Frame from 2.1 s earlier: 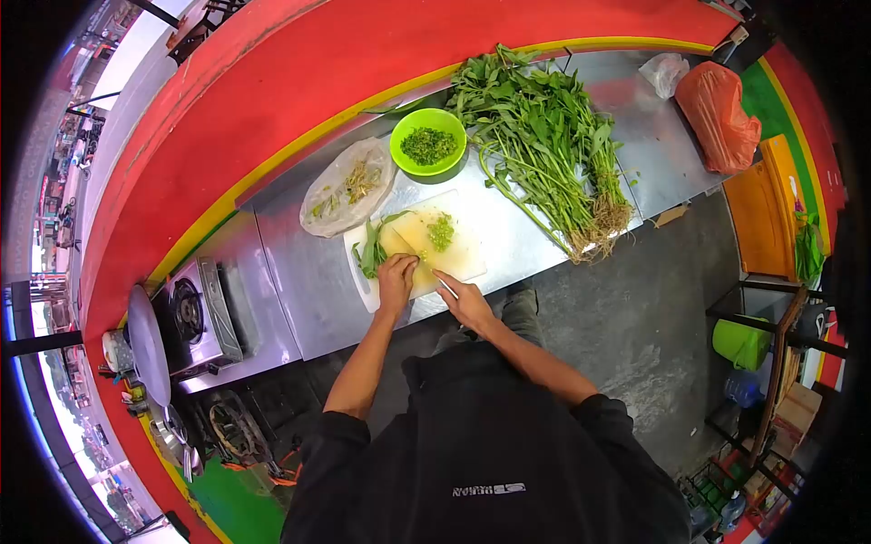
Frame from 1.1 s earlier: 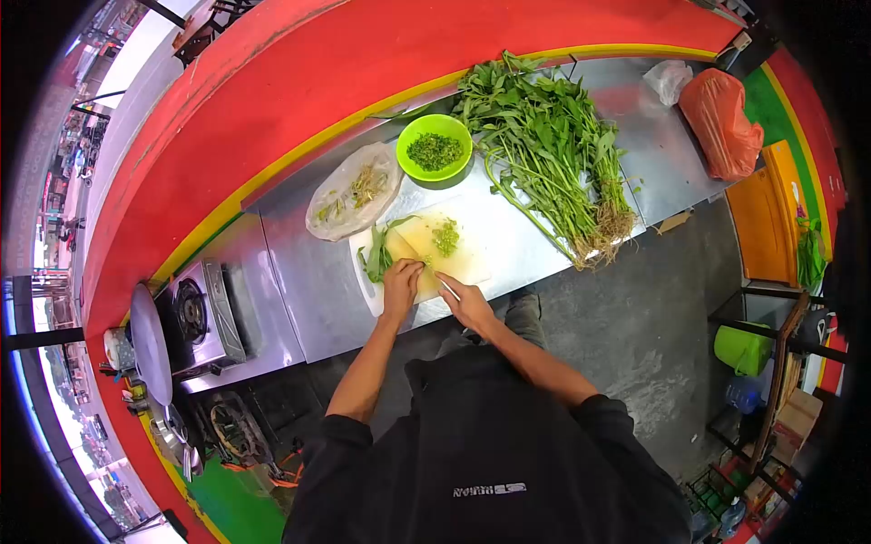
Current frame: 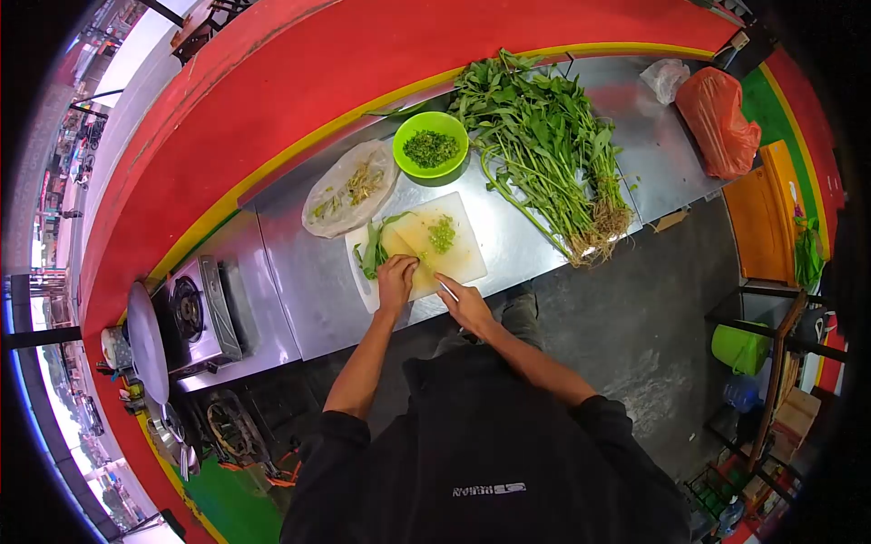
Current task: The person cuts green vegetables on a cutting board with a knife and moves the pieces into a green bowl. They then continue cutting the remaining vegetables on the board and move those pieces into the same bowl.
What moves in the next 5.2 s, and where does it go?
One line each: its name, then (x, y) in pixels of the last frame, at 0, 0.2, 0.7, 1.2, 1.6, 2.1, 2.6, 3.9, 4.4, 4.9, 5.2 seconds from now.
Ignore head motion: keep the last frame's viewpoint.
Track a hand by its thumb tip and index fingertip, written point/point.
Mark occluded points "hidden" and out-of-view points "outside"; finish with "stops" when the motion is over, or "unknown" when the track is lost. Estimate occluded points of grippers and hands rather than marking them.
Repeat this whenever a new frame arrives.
kitchen knife: (426, 268) (424, 267) (426, 269) (427, 269) (425, 271) (425, 271) (423, 269) (436, 267) (449, 255) stops
right hand: (438, 289)/(437, 270) (438, 288)/(436, 268) (439, 289)/(437, 271) (442, 292)/(439, 274) (440, 294)/(438, 274) (439, 295)/(436, 275) (438, 292)/(435, 272) (454, 291)/(450, 271) (471, 278)/(462, 257) (467, 273)/(458, 251) (465, 281)/(458, 259)

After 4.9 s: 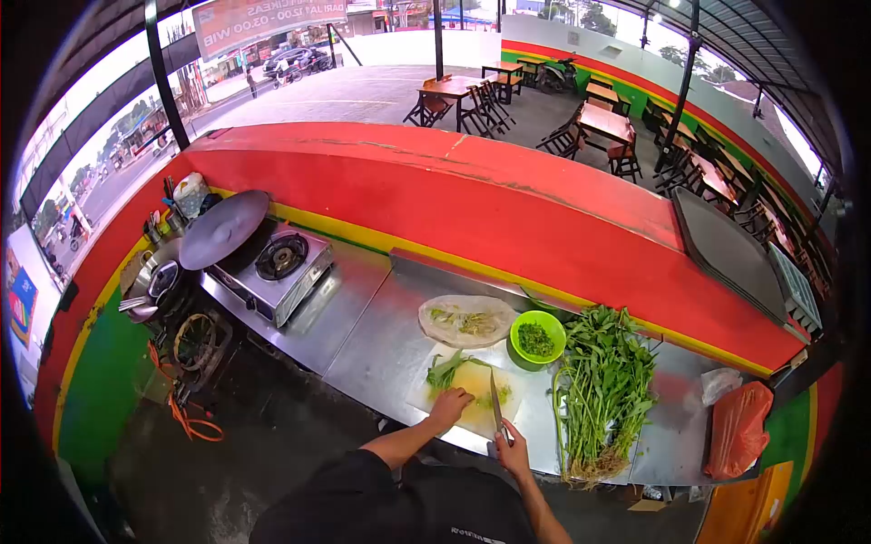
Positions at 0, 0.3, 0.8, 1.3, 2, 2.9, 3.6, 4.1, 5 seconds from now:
kitchen knife: (497, 407) (491, 408) (491, 417) (489, 416) (490, 419) (480, 425) stops
right hand: (495, 431)/(501, 414) (489, 434)/(496, 418) (488, 443)/(496, 427) (485, 442)/(492, 426) (485, 442)/(493, 426) (480, 448)/(484, 435) stops

